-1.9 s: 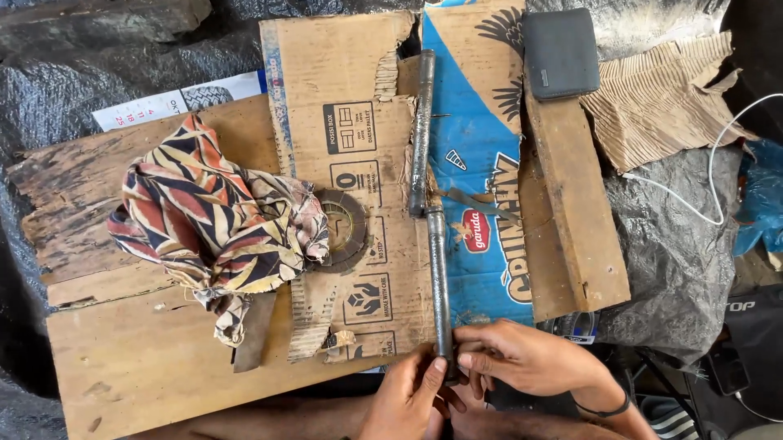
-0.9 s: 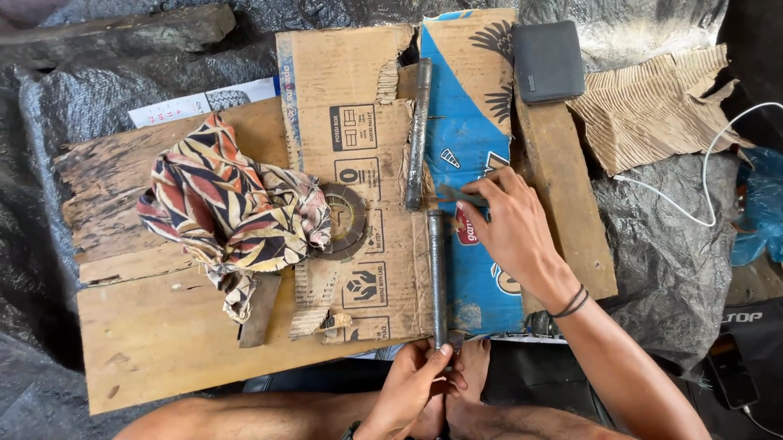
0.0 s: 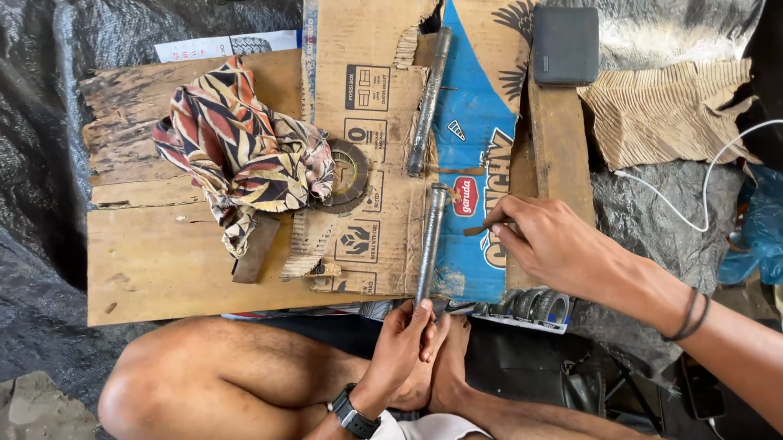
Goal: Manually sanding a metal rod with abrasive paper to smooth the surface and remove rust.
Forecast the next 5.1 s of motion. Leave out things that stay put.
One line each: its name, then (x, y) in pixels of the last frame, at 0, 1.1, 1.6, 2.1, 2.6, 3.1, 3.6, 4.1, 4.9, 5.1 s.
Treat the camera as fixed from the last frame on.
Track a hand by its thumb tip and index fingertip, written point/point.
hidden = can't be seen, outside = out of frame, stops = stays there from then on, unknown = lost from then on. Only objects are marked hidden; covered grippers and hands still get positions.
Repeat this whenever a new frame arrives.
long dark sandpaper strip: (487, 226) (472, 209) (484, 201) (528, 229) (514, 235) (469, 205) (487, 164) (481, 153) hidden hidden
left hand: (427, 303)/(433, 323) (433, 303)/(449, 315) (428, 302)/(446, 309) (416, 304)/(449, 312) (421, 299)/(447, 311) (419, 289)/(439, 315) (415, 286)/(443, 309) (423, 287)/(448, 310) (426, 283)/(448, 295) (428, 281)/(449, 293)
right hand: (501, 231)/(494, 228) (460, 221)/(458, 206) (499, 196)/(478, 199) (547, 226)/(500, 212) (533, 217)/(486, 213) (470, 215)/(470, 221) (512, 155)/(471, 155) (473, 159)/(470, 132) (462, 299)/(460, 322) (465, 300)/(463, 329)

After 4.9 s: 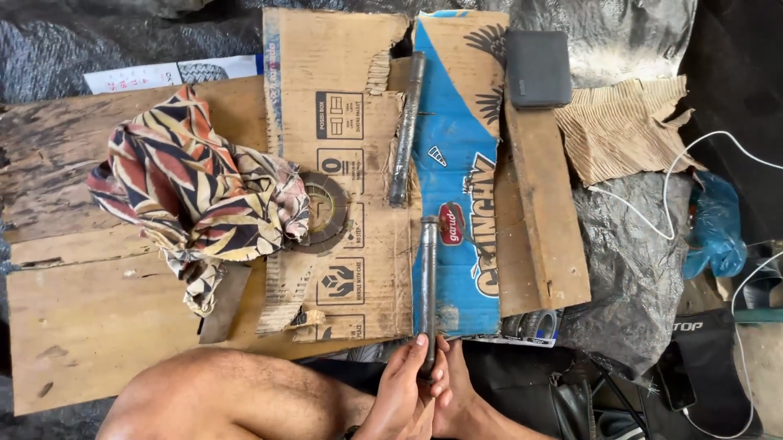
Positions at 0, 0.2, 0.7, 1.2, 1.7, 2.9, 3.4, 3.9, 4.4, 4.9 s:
long dark sandpaper strip: hidden hidden hidden (452, 223) hidden hidden hidden hidden (448, 247) (448, 247)
small folded brown sandpaper piece: hidden hidden (479, 256) (452, 249) (444, 271) (450, 241) (454, 246) (444, 252) (446, 275) (447, 296)
left hand: (420, 336)/(445, 348) (424, 335)/(447, 347) (423, 331)/(453, 355) (428, 337)/(446, 361) (427, 334)/(444, 362) (433, 334)/(448, 363) (429, 332)/(445, 361) (428, 335)/(442, 368) (427, 334)/(446, 365) (417, 333)/(433, 369)
right hand: (447, 337)/(450, 365) (450, 337)/(454, 371) (448, 342)/(454, 372) (431, 258)/(450, 257) (426, 278)/(440, 270) (432, 241)/(459, 257) (433, 245)/(462, 265) (432, 252)/(446, 266) (457, 339)/(454, 372) (427, 291)/(447, 290)

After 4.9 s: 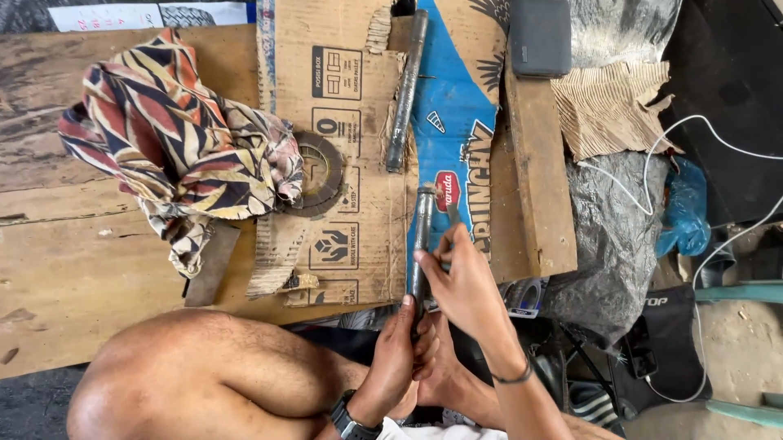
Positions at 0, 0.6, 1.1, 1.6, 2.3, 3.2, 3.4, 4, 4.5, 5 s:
small folded brown sandpaper piece: (438, 259) (444, 262) (441, 255) (454, 217) (452, 242) (456, 209) (446, 254) (448, 263) (449, 259) (442, 246)
left hand: (406, 297)/(420, 332) (407, 295)/(419, 330) (416, 297)/(427, 331) (415, 292)/(441, 319) (415, 291)/(430, 325) (410, 287)/(425, 321) (411, 288)/(426, 321) (415, 293)/(430, 326) (412, 291)/(427, 325) (406, 287)/(422, 322)
right hand: (418, 254)/(438, 254) (422, 255)/(447, 263) (423, 248)/(448, 259) (434, 213)/(461, 226) (431, 235)/(461, 253) (432, 208)/(467, 233) (425, 248)/(454, 275) (427, 255)/(462, 284) (428, 254)/(467, 279) (421, 239)/(451, 267)

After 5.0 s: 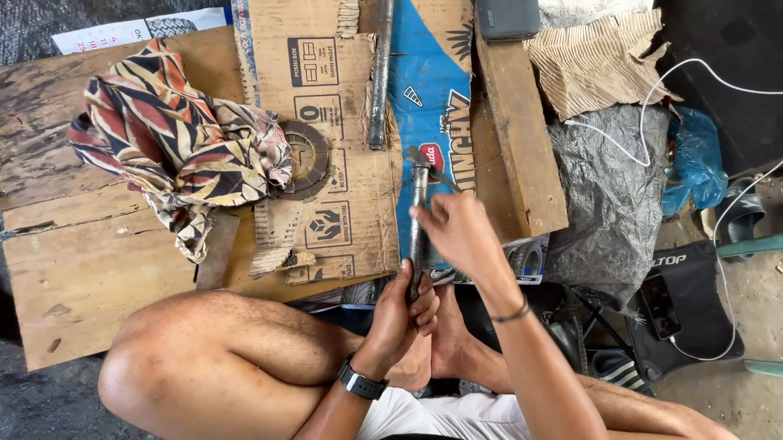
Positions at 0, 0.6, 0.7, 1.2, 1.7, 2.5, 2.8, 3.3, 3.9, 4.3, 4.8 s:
metal rod with flanged end: (417, 235) (415, 234) (414, 235) (416, 235) (416, 234) (412, 232) (414, 232) (411, 235) (409, 232) (406, 229) (401, 235)
small folded brown sandpaper piece: (432, 216) (432, 208) (430, 234) (433, 211) (439, 186) (429, 240) (434, 208) (428, 257) (427, 190) (425, 220) (418, 247)
left hand: (402, 260)/(420, 292) (398, 262)/(426, 290) (397, 262)/(424, 284) (399, 262)/(424, 287) (396, 262)/(423, 289) (393, 262)/(417, 289) (394, 263)/(420, 291) (390, 264)/(416, 293) (405, 280)/(419, 311) (398, 281)/(412, 315) (390, 280)/(403, 315)
right hand: (412, 212)/(442, 236) (411, 203)/(440, 231) (410, 233)/(446, 254) (412, 207)/(440, 233) (417, 188)/(453, 208) (410, 240)/(437, 263) (410, 202)/(444, 231) (407, 257)/(448, 274) (406, 190)/(439, 216) (402, 219)/(434, 242) (397, 246)/(439, 264)

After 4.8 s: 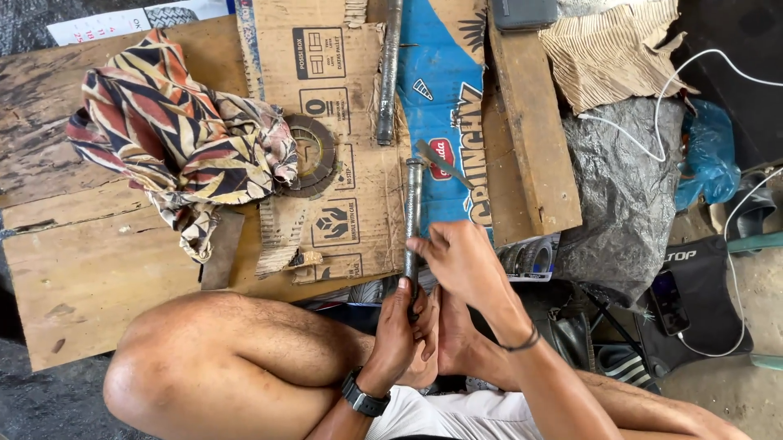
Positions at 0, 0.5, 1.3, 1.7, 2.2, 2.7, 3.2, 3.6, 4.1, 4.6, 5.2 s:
small folded brown sandpaper piece: (431, 244) (432, 188) (420, 172) (424, 243) (417, 221) (418, 183) (432, 192) (417, 258) (421, 210) (419, 204) (423, 259)
left hand: (401, 278)/(415, 314) (400, 275)/(427, 297) (398, 270)/(419, 301) (399, 270)/(416, 304) (398, 274)/(416, 301) (409, 280)/(420, 302) (408, 277)/(418, 305) (392, 270)/(410, 303) (388, 277)/(406, 305) (388, 276)/(405, 306) (395, 285)/(415, 318)
right hand: (409, 244)/(452, 263) (413, 190)/(443, 213) (403, 176)/(438, 193) (406, 240)/(444, 264) (401, 214)/(422, 247) (405, 182)/(430, 209) (412, 190)/(440, 217) (402, 256)/(437, 278) (399, 205)/(430, 233) (399, 200)/(439, 222) (402, 249)/(439, 276)

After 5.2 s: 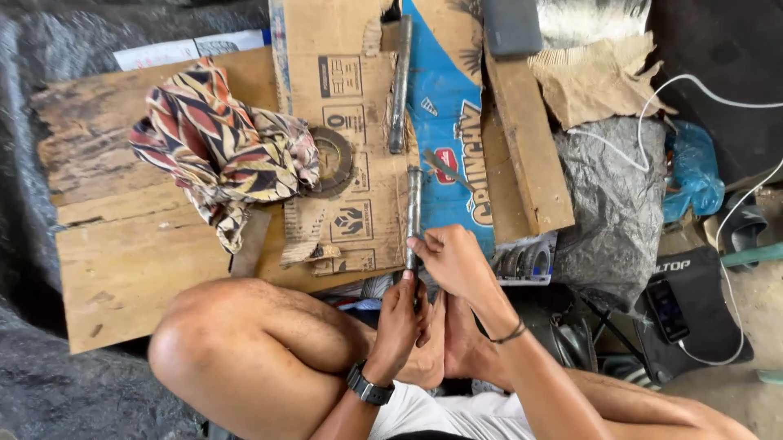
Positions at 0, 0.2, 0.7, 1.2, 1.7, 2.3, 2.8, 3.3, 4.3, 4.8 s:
metal rod with flanged end: (414, 232) (413, 227) (412, 229) (410, 231) (408, 231) (406, 236) (375, 227) (333, 221) (356, 221) (377, 231)
small folded brown sandpaper piece: (429, 244) (431, 226) (428, 250) (425, 198) (422, 187) (418, 196) (425, 154) (431, 153) (431, 153) hidden
leaf-patterned cloth rag: (223, 149) (223, 149) (223, 149) (223, 149) (223, 149) (223, 149) (223, 149) (223, 149) (295, 200) (305, 202)
left hand: (406, 269)/(423, 301) (409, 269)/(422, 302) (406, 268)/(421, 298) (399, 267)/(414, 299) (394, 268)/(410, 300) (401, 272)/(416, 301) (379, 277)/(395, 307) (336, 270)/(357, 301) (365, 278)/(381, 305) (381, 284)/(383, 310)
right hand: (411, 238)/(444, 260) (414, 222)/(447, 244) (412, 249)/(448, 263) (410, 196)/(430, 222) (410, 189)/(440, 202) (404, 198)/(428, 215) (410, 167)/(420, 152) (287, 146)/(299, 144) (431, 189)/(436, 173) (451, 170)/(426, 177)

